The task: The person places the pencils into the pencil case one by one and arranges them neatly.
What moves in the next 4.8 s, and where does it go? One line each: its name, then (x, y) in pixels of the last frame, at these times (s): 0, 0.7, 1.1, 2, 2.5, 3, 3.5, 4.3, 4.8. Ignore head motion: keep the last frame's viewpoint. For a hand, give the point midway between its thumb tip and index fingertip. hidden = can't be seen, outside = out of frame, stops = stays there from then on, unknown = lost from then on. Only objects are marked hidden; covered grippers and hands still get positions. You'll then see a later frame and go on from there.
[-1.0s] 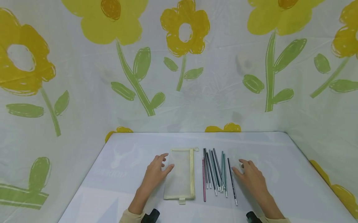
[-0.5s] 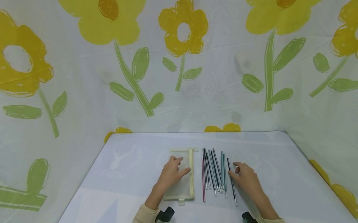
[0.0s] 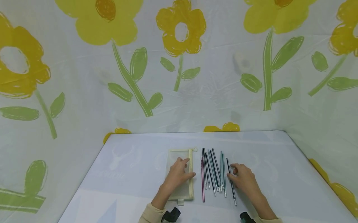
dark striped pencil: (231, 181) (231, 181) (232, 181) (230, 175) (223, 169) (215, 166) (211, 166) (197, 170) (196, 168)
left hand: (191, 167) (187, 169) (187, 167) (184, 164) (184, 164) (184, 162) (184, 161) (186, 160) (188, 162)
right hand: (229, 172) (229, 172) (230, 172) (228, 165) (222, 159) (214, 156) (207, 155) (193, 160) (194, 158)

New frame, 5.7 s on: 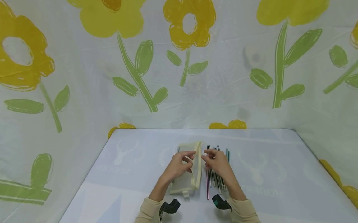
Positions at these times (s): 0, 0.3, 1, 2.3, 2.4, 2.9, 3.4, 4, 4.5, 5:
teal pencil: (226, 169) (226, 169) (226, 169) (226, 169) (226, 169) (225, 168) (226, 168) (225, 167) (223, 166) (220, 165)
right hand: (202, 155) (207, 155) (221, 160) (225, 166) (225, 166) (225, 165) (226, 165) (225, 163) (221, 162) (216, 160)

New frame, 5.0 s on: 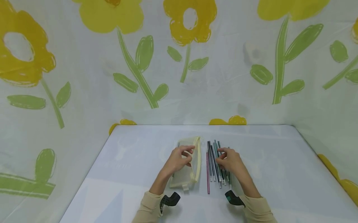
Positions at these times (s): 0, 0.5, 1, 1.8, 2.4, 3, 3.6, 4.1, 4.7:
teal pencil: (220, 160) (214, 162) (206, 162) (200, 161) (200, 161) (176, 163) stops
right hand: (217, 156) (212, 157) (204, 157) (199, 155) (198, 155) (202, 154) (216, 154) (224, 156) (228, 159)

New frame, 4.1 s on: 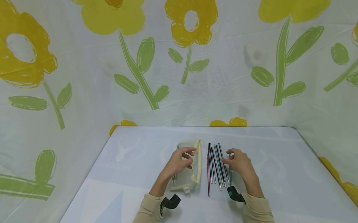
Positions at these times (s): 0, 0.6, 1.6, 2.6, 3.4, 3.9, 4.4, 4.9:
teal pencil: (230, 170) (230, 170) (230, 167) (230, 166) (226, 163) (221, 165) (210, 166) (206, 165)
right hand: (224, 158) (229, 161) (231, 161) (231, 162) (227, 160) (216, 161) (207, 162) (204, 161)

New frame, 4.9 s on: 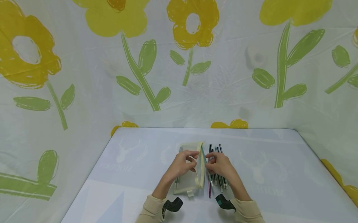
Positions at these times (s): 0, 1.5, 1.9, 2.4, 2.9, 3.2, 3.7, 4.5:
teal pencil: (207, 166) (180, 167) stops
right hand: (205, 162) (202, 160) (211, 159) (219, 159) (223, 160) (224, 162) stops

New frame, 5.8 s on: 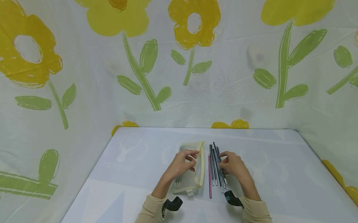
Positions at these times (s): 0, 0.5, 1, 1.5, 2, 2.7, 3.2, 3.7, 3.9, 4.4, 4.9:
dark striped pencil: (220, 164) (214, 164) (211, 164) (208, 164) (205, 164) (202, 166) (182, 167) stops
right hand: (220, 161) (213, 163) (209, 164) (206, 161) (203, 161) (201, 161) (202, 161) (213, 160) (217, 161) (224, 162) (226, 163)

